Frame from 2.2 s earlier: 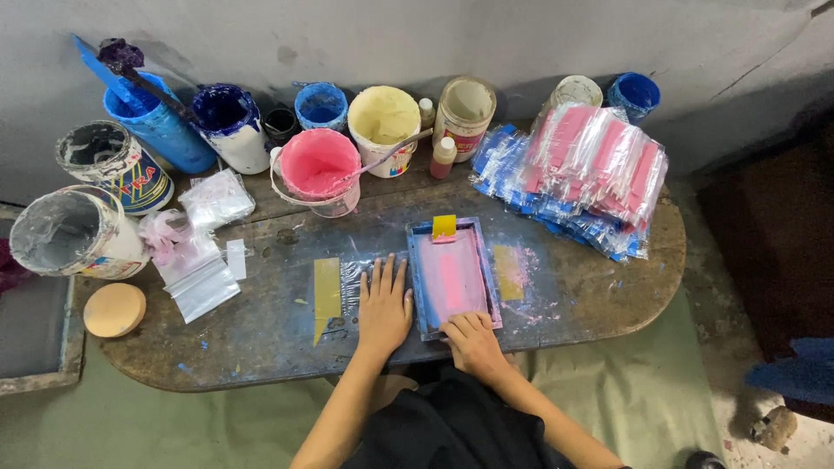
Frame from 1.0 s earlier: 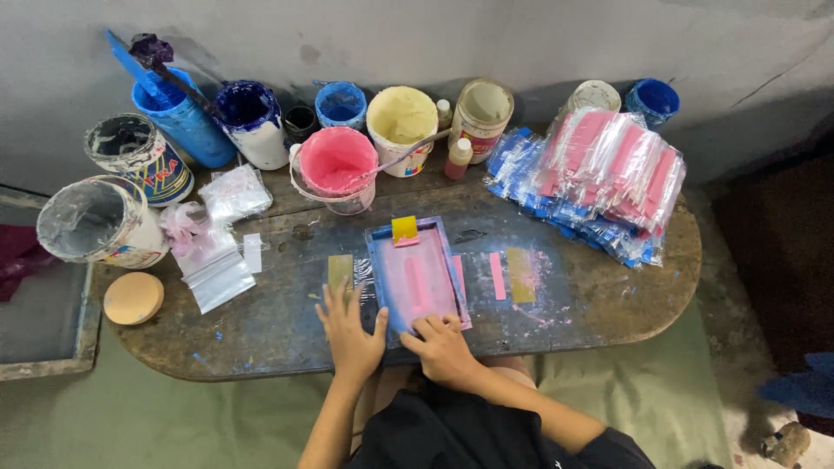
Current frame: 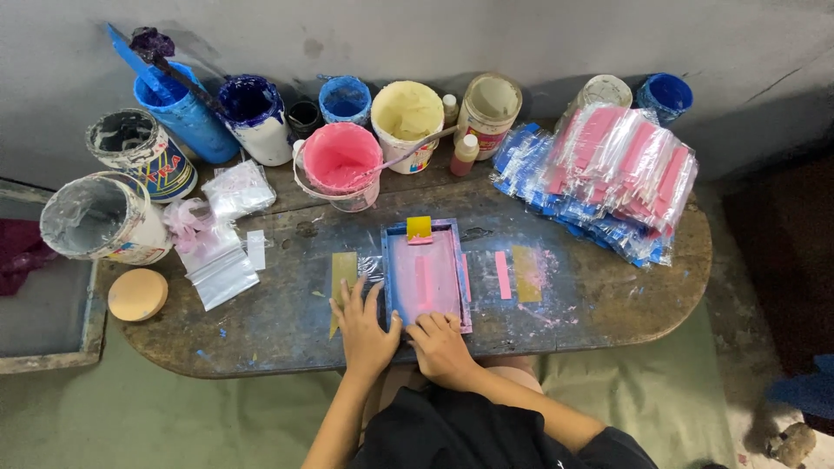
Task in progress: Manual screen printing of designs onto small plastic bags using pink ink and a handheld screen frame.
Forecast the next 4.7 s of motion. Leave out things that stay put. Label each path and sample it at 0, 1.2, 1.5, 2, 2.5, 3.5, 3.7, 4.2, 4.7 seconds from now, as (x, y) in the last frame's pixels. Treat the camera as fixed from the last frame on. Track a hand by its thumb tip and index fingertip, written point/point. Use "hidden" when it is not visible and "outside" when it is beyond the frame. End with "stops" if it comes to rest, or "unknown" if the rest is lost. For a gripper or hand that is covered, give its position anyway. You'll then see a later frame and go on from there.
small yellow squeegee: (420, 229) (407, 304) (416, 289) (425, 252) (418, 309) (421, 311) (421, 260) (412, 228) (414, 225)
right hand: (413, 340)/(410, 331) (438, 306)/(424, 300) (440, 286)/(432, 287) (455, 252)/(445, 250) (450, 310)/(441, 307) (449, 306)/(443, 308) (445, 254)/(438, 254) (440, 230)/(432, 210) (526, 269)/(528, 269)

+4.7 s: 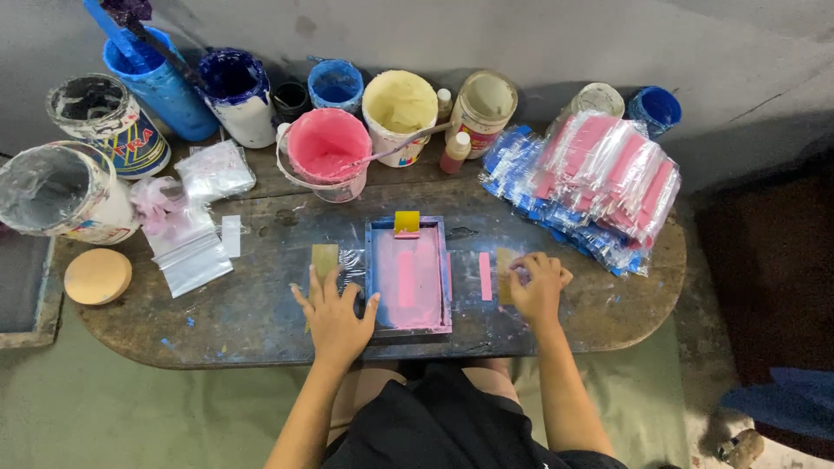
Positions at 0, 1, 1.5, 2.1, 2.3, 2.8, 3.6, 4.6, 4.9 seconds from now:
small blue screen printing frame with pink ink: (408, 276) (409, 274) (398, 274) (370, 281) (372, 281) (371, 281) (368, 283) (368, 281) (368, 276)
small yellow squeegee: (407, 223) (407, 223) (407, 223) (407, 223) (407, 223) (407, 223) (360, 242) (372, 243) (376, 309)
strip of clear plastic bags with pink stripes: (464, 276) (459, 272) (448, 275) (425, 278) (425, 279) (417, 283) (402, 293) stops
left hand: (378, 297)/(358, 296) (372, 288)/(364, 290) (361, 289)/(353, 292) (333, 296)/(326, 301) (335, 294)/(327, 299) (334, 296)/(325, 300) (335, 296)/(322, 268) stops
right hand: (509, 272)/(512, 272) (498, 272)/(499, 273) (498, 272)/(500, 273) (515, 264)/(513, 259) (515, 265)/(514, 258) (491, 265)/(487, 261) (376, 239)/(377, 234) (391, 241)/(386, 239) (404, 312)/(392, 305)

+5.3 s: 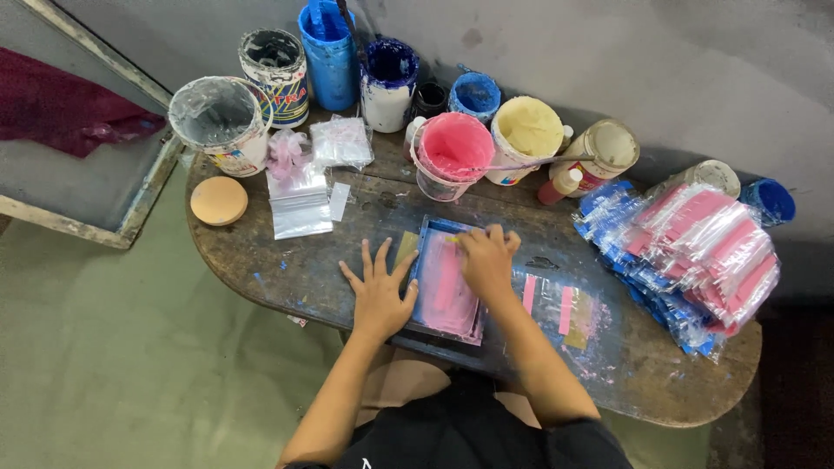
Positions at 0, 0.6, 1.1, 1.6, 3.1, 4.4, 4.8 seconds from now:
small blue screen printing frame with pink ink: (448, 280) (451, 275) (451, 280) (453, 276) (445, 279) (384, 253) (382, 247)
small yellow squeegee: (455, 240) (438, 311) (462, 241) (446, 319) (395, 198) stops
strip of clear plastic bags with pink stripes: (534, 296) (534, 296) (534, 296) (534, 296) (529, 294) (516, 294) (519, 294)
left hand: (414, 282)/(416, 254) (413, 281)/(416, 253) (414, 282)/(415, 254) (416, 281)/(417, 254) (419, 287)/(400, 287) (351, 256)/(339, 255) (418, 273)/(419, 262)
right hand: (465, 245)/(460, 243) (453, 315)/(444, 314) (474, 246)/(469, 244) (459, 321)/(451, 319) (581, 325)/(573, 314) (591, 316)/(588, 312) (589, 315)/(594, 314)

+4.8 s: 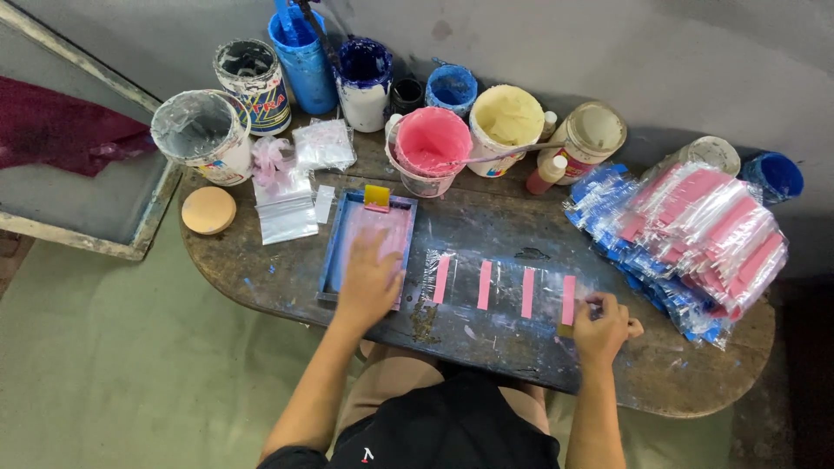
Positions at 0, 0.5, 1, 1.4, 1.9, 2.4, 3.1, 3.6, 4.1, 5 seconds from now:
strip of clear plastic bags with pink stripes: (503, 287) (505, 287) (517, 288) (530, 296) (535, 295) (629, 312) (744, 246) (697, 226) stops
left hand: (400, 270)/(400, 259) (427, 258)/(427, 250) (442, 262)/(441, 252) (465, 271)/(464, 264) (474, 253)/(474, 245) (566, 253)/(573, 251) (693, 167)/(703, 170) (659, 192)/(664, 187) (497, 285)/(503, 281) (282, 265)/(275, 244)
right hand: (582, 305)/(587, 303) (587, 296)/(589, 291) (467, 347)/(457, 340) (461, 312)/(477, 270) (507, 316)/(532, 287) (608, 334)/(641, 317) (771, 312)/(812, 299) (713, 353)/(746, 340) (530, 314)/(523, 298) (389, 286)/(373, 276)

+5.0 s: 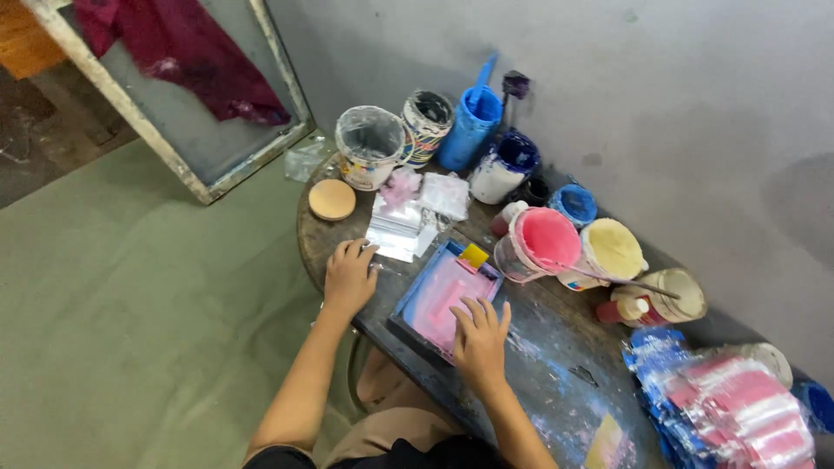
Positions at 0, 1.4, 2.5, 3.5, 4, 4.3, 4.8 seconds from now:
strip of clear unprinted plastic bags: hidden (414, 278) (534, 378) (533, 385) (528, 384) stops
left hand: (374, 268)/(377, 249) (407, 248)/(408, 241) (520, 323)/(541, 306) (521, 370)/(521, 346) (518, 359)/(521, 325) (509, 356)/(513, 319) (517, 360)/(518, 321)
right hand: (463, 326)/(453, 311) (441, 310)/(437, 298) (625, 430)/(629, 416) (601, 419)/(602, 402) (597, 419)/(599, 401) stops

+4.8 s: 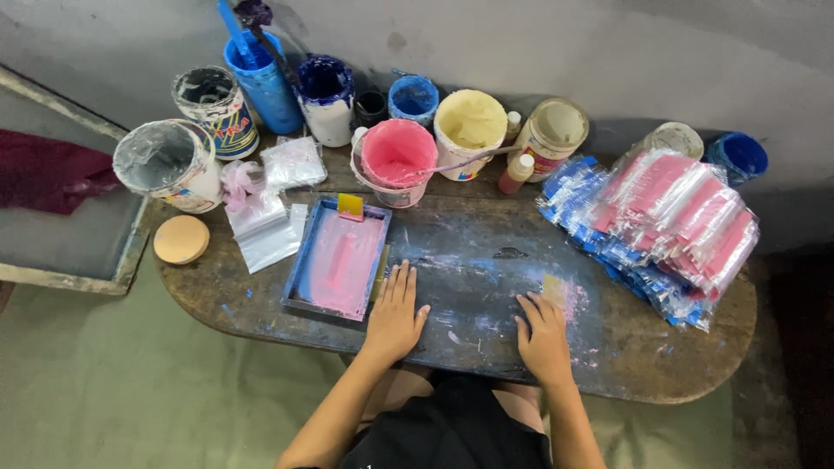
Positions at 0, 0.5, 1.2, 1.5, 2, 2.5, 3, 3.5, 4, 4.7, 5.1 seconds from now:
small blue screen printing frame with pink ink: (339, 258) (339, 258) (339, 258) (339, 258) (339, 258) (339, 258) (339, 258) (339, 258) (339, 261) (370, 275) (462, 297)
left hand: (427, 305)/(412, 268) (427, 306)/(413, 270) (426, 307)/(412, 270) (425, 307)/(412, 270) (430, 307)/(420, 271) (432, 311)/(425, 274) (418, 311)/(419, 279) (303, 293)/(285, 267) (282, 297)/(277, 278) (324, 322)/(324, 300) (420, 340)/(419, 316)
right hand: (520, 318)/(519, 297) (547, 311)/(544, 286) (561, 302)/(562, 270) (561, 308)/(578, 275) (608, 332)/(630, 285) (604, 333)/(603, 287) (612, 318)/(618, 284) (469, 295)/(472, 259) (399, 304)/(394, 269) (418, 307)/(424, 275) (506, 335)/(519, 312)

